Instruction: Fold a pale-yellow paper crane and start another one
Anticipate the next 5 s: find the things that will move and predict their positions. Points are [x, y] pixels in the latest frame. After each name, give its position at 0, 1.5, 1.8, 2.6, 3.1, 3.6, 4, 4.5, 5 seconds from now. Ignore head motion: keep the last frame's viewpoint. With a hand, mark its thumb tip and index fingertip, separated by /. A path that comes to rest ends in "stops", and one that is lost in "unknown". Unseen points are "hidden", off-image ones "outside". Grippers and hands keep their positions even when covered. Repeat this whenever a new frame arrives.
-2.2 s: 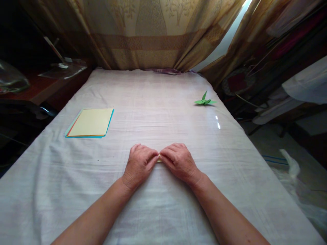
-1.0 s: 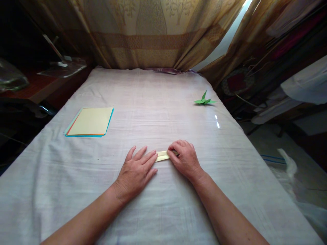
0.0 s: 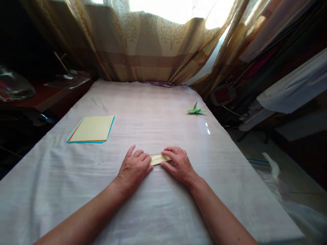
left hand: [151, 164]/[151, 163] [152, 159]/[153, 156] [152, 158]/[154, 156] [152, 158]/[152, 157] [151, 158]/[152, 158] [151, 159]/[152, 157] [151, 159]/[152, 155] [147, 154]/[150, 153] [150, 166]/[153, 155]
right hand: [162, 162]/[161, 154] [159, 158]/[156, 158] [159, 157]/[157, 157] [159, 156]/[157, 157] [159, 156]/[157, 158] [157, 156]/[158, 158] [156, 154]/[157, 156] [158, 151]/[157, 153] [157, 158]/[152, 149]

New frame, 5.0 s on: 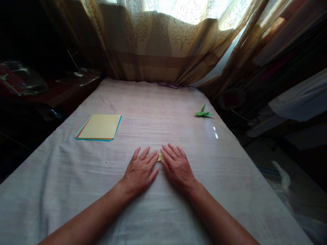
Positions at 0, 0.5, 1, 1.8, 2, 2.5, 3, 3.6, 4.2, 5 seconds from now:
pale-yellow partly folded paper crane: [160, 157] [161, 157] [161, 157] [161, 157] [162, 157] [167, 157] [168, 158] [168, 158] [163, 159] [162, 159]
left hand: [157, 168]/[160, 156] [151, 169]/[153, 156] [168, 172]/[167, 157] [151, 170]/[153, 157] [146, 169]/[149, 157] [163, 163]/[164, 154] [161, 159]/[162, 157] [164, 160]/[165, 159] [158, 159]/[162, 161] [163, 167]/[162, 164]
right hand: [164, 160]/[159, 151] [168, 168]/[168, 154] [168, 168]/[167, 153] [166, 171]/[169, 155] [171, 171]/[173, 155] [170, 171]/[172, 155] [174, 165]/[172, 155] [176, 159]/[172, 158] [173, 166]/[166, 163] [167, 165]/[163, 161]

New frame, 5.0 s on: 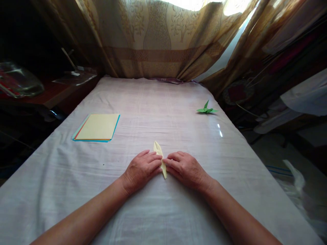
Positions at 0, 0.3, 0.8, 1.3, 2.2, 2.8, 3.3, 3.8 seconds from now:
left hand: [162, 169]/[162, 165] [158, 165]/[161, 164] [155, 164]/[161, 159] [156, 162]/[157, 163] [156, 156]/[156, 159] [157, 155]/[158, 156] [156, 154]/[158, 156] [155, 153]/[157, 155]
right hand: [166, 167]/[163, 162] [171, 167]/[161, 160] [163, 165]/[160, 159] [163, 160]/[160, 162] [162, 157]/[161, 159] [164, 154]/[163, 157] stops

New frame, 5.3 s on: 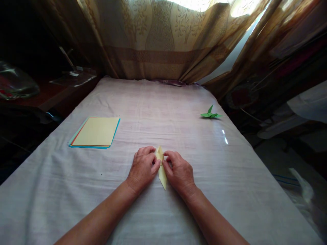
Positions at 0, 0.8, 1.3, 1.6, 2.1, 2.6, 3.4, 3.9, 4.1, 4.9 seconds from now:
left hand: [157, 160]/[156, 165] [157, 160]/[160, 153] [159, 162]/[163, 154] [158, 160]/[162, 154] [158, 162]/[162, 156] [160, 163]/[160, 157] [155, 162]/[163, 159] [150, 164]/[163, 158] [152, 171]/[161, 159] [159, 167]/[159, 162]
right hand: [165, 160]/[164, 155] [164, 160]/[161, 155] [164, 161]/[161, 155] [165, 167]/[161, 159] [165, 172]/[162, 164] [163, 174]/[160, 164] [165, 173]/[162, 164] [166, 173]/[162, 165] [166, 174]/[162, 165] [168, 170]/[161, 163]

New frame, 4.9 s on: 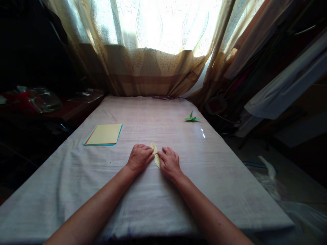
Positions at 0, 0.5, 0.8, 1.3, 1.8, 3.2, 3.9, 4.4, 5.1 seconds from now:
pale-yellow partly folded paper crane: [156, 154] [154, 157] [154, 157] [154, 157] [155, 157] [158, 163] [155, 157] stops
left hand: [154, 156]/[154, 153] [152, 151]/[153, 152] [154, 150]/[154, 152] [156, 149]/[154, 151] [154, 147]/[152, 150] [154, 157]/[153, 161] [154, 164]/[152, 166] [153, 159]/[151, 164] [154, 160]/[151, 163]
right hand: [161, 158]/[156, 154] [163, 160]/[157, 154] [163, 157]/[159, 153] [164, 158]/[160, 153] [163, 158]/[160, 150] [161, 161]/[157, 163] [159, 161]/[157, 163] [158, 157]/[160, 162] [158, 157]/[160, 161]

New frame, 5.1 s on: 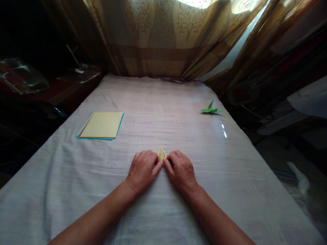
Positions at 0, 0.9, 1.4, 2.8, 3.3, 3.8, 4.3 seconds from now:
left hand: [160, 162]/[156, 165] [161, 163]/[162, 156] [162, 163]/[163, 155] [160, 165]/[163, 150] stops
right hand: [165, 159]/[167, 164] [166, 159]/[166, 162] [167, 159]/[166, 158] [168, 160]/[167, 164] [166, 157]/[167, 160] [164, 159]/[166, 157] [166, 161]/[166, 155]

